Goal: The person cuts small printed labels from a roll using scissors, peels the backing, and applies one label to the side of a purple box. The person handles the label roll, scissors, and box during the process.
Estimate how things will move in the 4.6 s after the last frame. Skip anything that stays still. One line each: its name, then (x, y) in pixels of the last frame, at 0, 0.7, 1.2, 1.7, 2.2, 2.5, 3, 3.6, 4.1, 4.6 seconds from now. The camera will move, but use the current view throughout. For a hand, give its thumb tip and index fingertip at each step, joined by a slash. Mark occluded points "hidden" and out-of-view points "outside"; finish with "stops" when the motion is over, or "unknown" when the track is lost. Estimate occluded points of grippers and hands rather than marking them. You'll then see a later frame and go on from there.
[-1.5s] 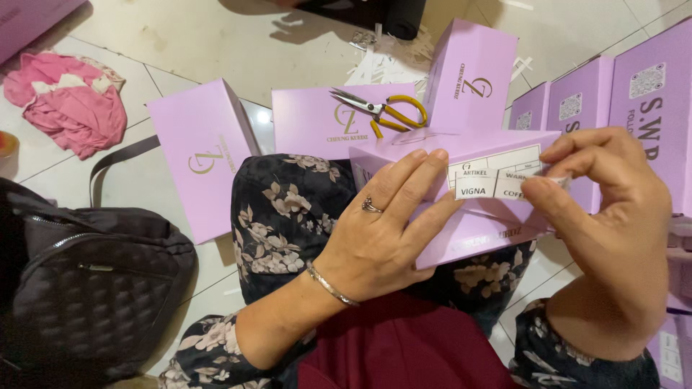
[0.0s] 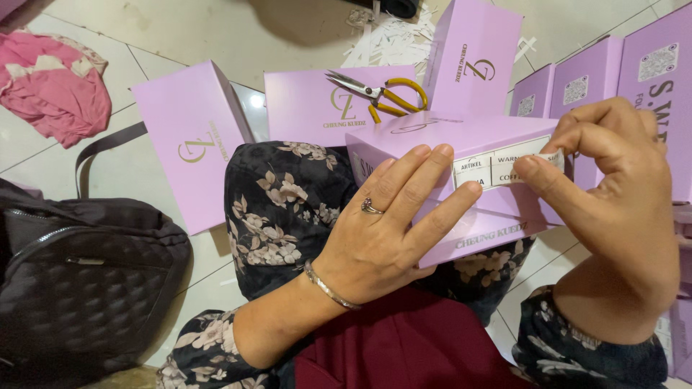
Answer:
white printed label: (504, 170) (504, 170) (503, 169) (501, 169) (496, 168) (493, 169) (490, 174) (484, 177) (485, 181) (479, 193)
left hand: (447, 231)/(474, 182) (449, 234)/(472, 182) (451, 233)/(473, 181) (445, 234)/(469, 177) (439, 234)/(463, 176) (434, 246)/(460, 180) (433, 249)/(459, 184) (424, 249)/(451, 187) (428, 247)/(454, 194) (426, 242)/(448, 205)
right hand: (519, 168)/(546, 166) (517, 167)/(548, 165) (512, 169)/(545, 162) (507, 170)/(544, 163) (502, 170)/(547, 160) (500, 176)/(543, 161) (508, 178)/(543, 163) (502, 178)/(550, 154) (531, 162)/(527, 130) (525, 165)/(519, 143)

